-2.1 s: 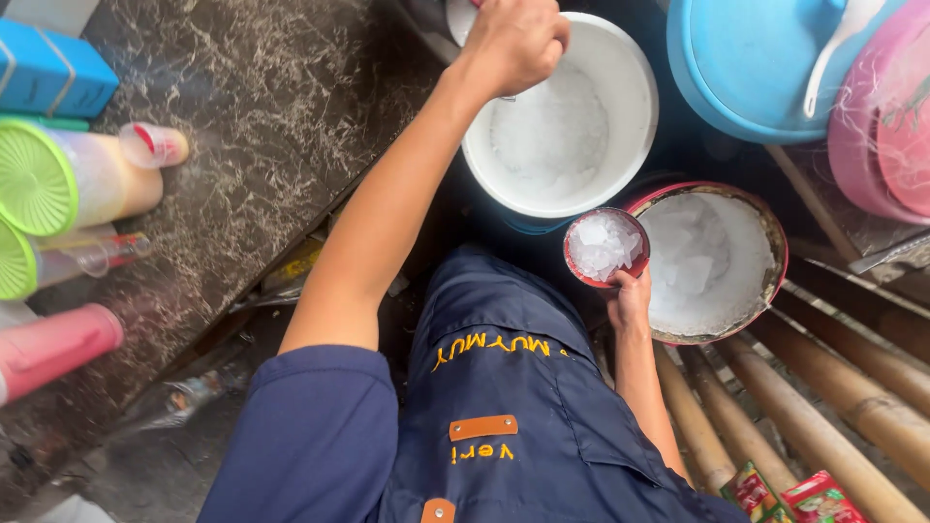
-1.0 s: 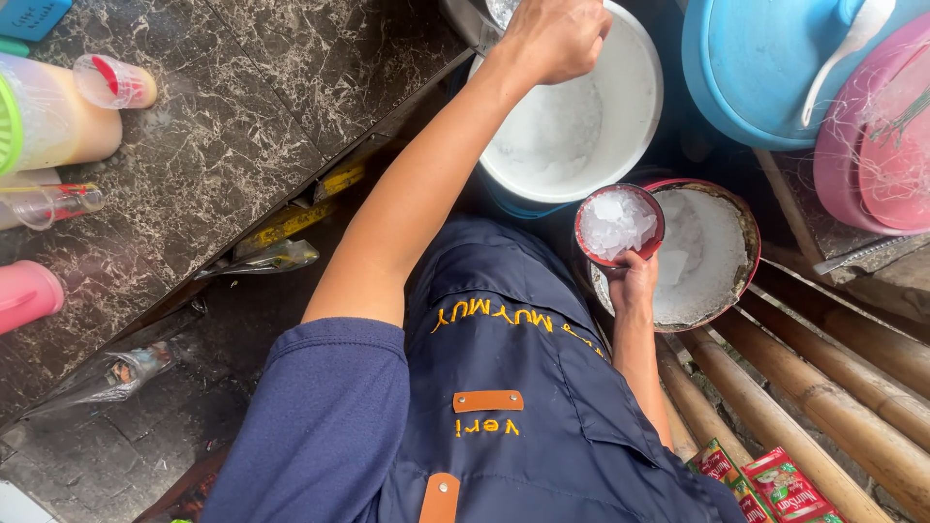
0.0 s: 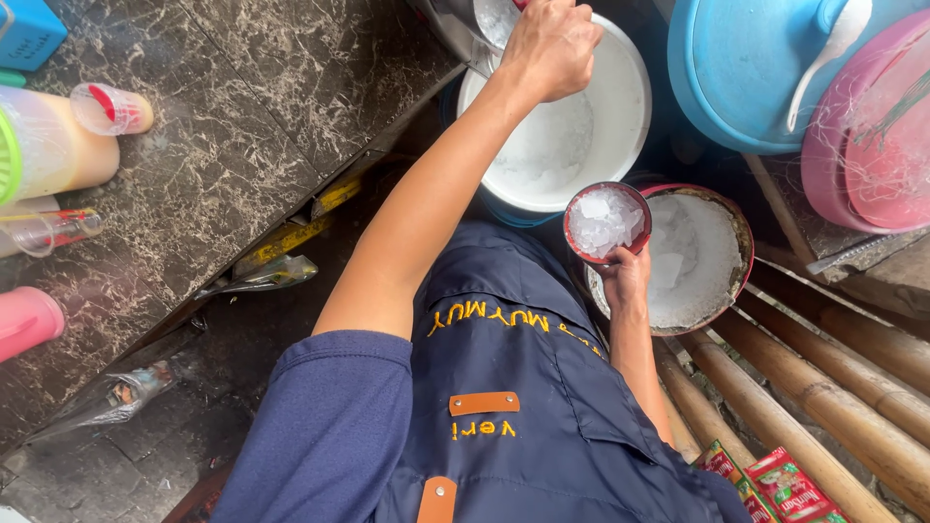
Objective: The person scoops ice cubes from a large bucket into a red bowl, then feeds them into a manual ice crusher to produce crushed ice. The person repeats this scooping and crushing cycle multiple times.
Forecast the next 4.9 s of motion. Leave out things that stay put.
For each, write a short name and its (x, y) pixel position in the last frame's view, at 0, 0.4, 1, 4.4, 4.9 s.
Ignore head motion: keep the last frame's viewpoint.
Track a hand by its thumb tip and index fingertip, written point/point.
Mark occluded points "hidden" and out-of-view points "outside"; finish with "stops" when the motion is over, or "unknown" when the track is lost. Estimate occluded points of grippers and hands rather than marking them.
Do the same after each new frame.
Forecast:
red and black bowl: (607, 222) (608, 223) (602, 228) (696, 205) (651, 202)
left hand: (578, 48)/(573, 50) (577, 45)/(572, 47) (573, 47)/(569, 50) outside unknown
right hand: (611, 256)/(627, 217) (611, 257)/(629, 219) (606, 259)/(625, 222) (675, 213)/(720, 217) (648, 218)/(644, 189)

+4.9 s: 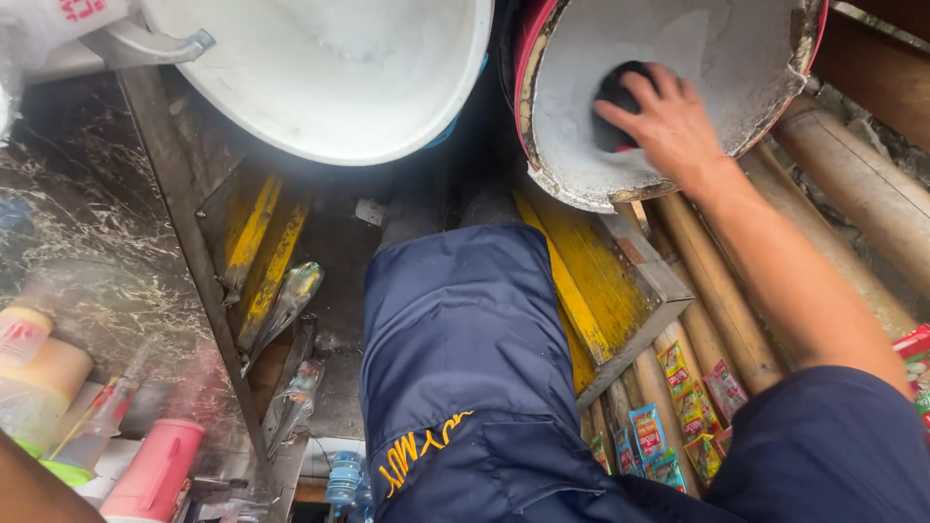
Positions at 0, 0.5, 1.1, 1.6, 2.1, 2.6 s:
red and black bowl: (625, 105) (601, 4) (593, 21) (586, 84) (649, 167) (567, 245)
right hand: (634, 128)/(602, 95) (591, 26)/outside (608, 49)/outside (597, 109)/(606, 54) (656, 201)/(662, 154) (586, 287)/(592, 234)

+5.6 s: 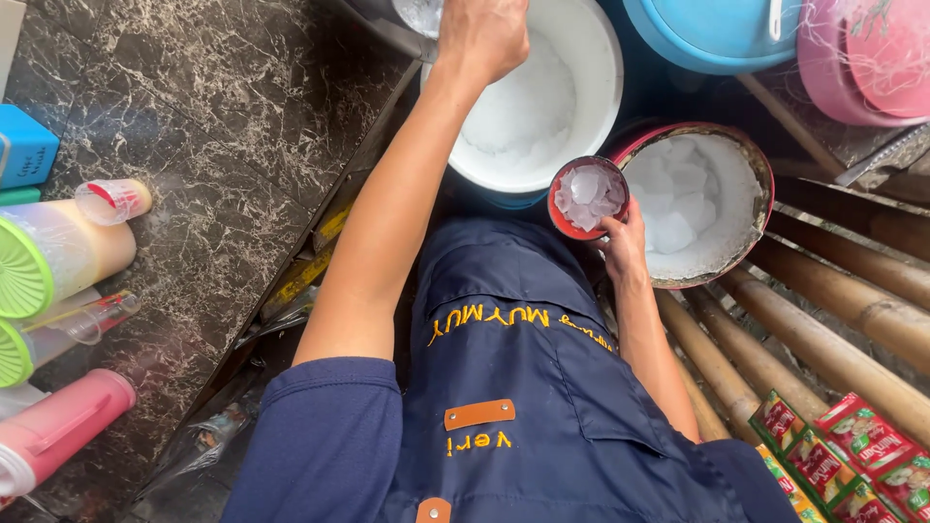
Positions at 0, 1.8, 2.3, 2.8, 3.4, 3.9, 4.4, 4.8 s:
red and black bowl: (589, 198) outside (577, 101) (723, 182) (691, 174) (677, 158) (638, 182) (688, 196)
right hand: (598, 226)/(613, 190) (500, 4)/outside (583, 149)/(585, 94) (696, 205)/(749, 178) (670, 188)/(711, 174) (654, 179)/(699, 158) (639, 198)/(645, 176) (683, 213)/(696, 189)

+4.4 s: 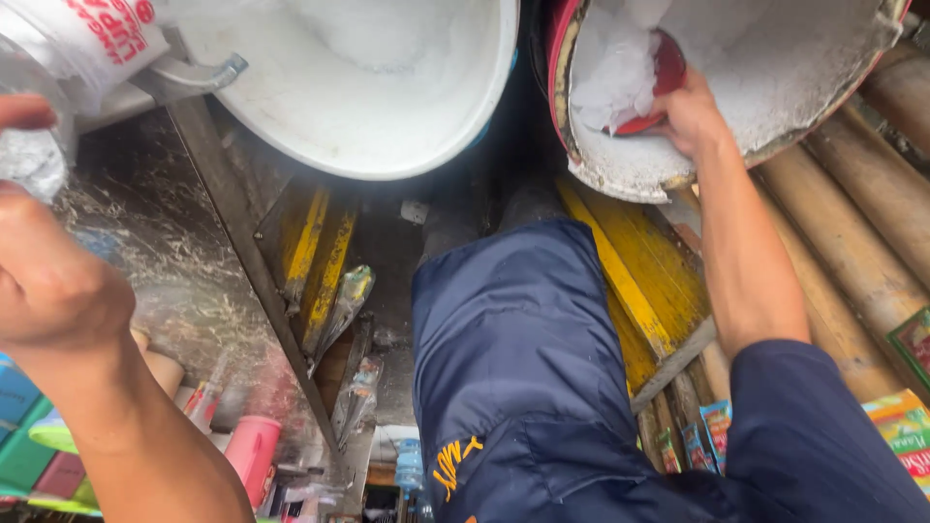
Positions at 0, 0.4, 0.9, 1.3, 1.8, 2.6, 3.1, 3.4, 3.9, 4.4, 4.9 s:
red and black bowl: (647, 83) (715, 112) (684, 228) (573, 231) (529, 218) (535, 229) (523, 219) (404, 194) (110, 169) (190, 132) (509, 194)
ice crusher lever lid with red handle: hidden hidden (9, 241) (83, 208) (119, 190) (142, 171) (124, 165) (25, 213) (36, 104) (73, 200) outside
left hand: (93, 196)/(114, 175) (67, 207)/(89, 172) (136, 203)/(140, 176) (214, 199)/(214, 185) (235, 183)/(239, 180) (238, 160)/(237, 160) (243, 161)/(247, 155) (51, 172)/(88, 163) outside outside (2, 233)/(45, 209)
right hand: (653, 110)/(657, 66) (710, 144)/(728, 93) (679, 284)/(693, 219) (595, 282)/(597, 228) (560, 273)/(560, 212) (562, 279)/(561, 220) (552, 269)/(553, 203) (451, 252)/(439, 171) (189, 217)/(115, 125) (239, 212)/(272, 81) (528, 222)/(551, 180)

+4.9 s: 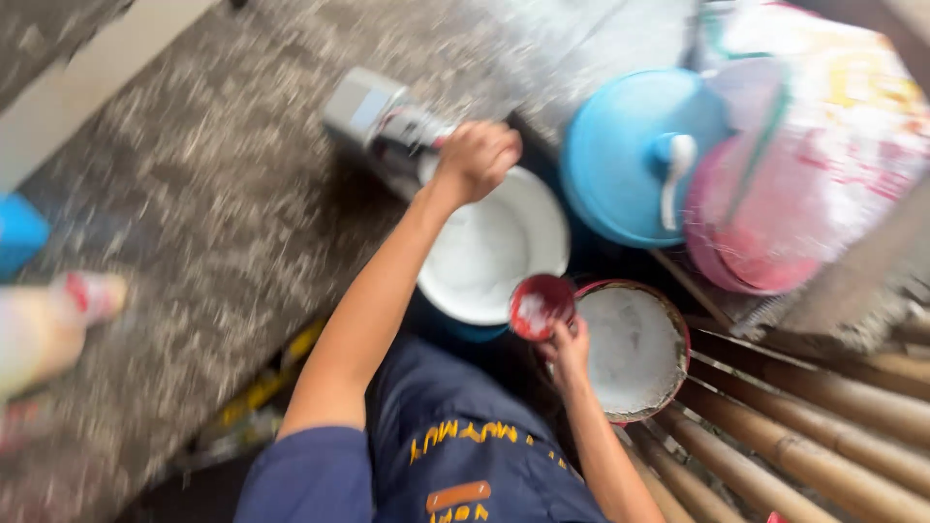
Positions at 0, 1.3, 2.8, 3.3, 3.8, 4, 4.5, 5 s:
red and black bowl: (542, 307) (570, 296) (551, 298) (529, 302) stops
ice crusher lever lid with red handle: (440, 139) (426, 149) (412, 147) (432, 152) stops
left hand: (510, 150)/(510, 155) (488, 158)/(492, 167) (476, 166)/(484, 175) (492, 158)/(499, 167) (490, 181)/(498, 191) stops
right hand: (553, 322)/(564, 310) (579, 307)/(597, 297) (561, 312)/(575, 296) (542, 315)/(555, 298) stops

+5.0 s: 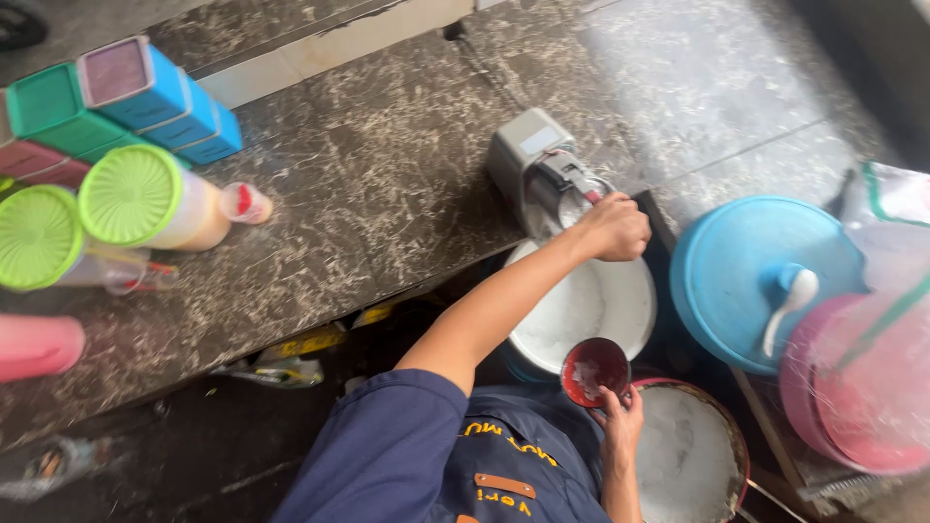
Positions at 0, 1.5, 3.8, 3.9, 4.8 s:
red and black bowl: (596, 372) (600, 372) (616, 282) (647, 353) (648, 390)
right hand: (604, 391)/(625, 382) (608, 387)/(627, 376) (619, 319)/(620, 281) (629, 382)/(670, 364) (637, 411)/(649, 383)

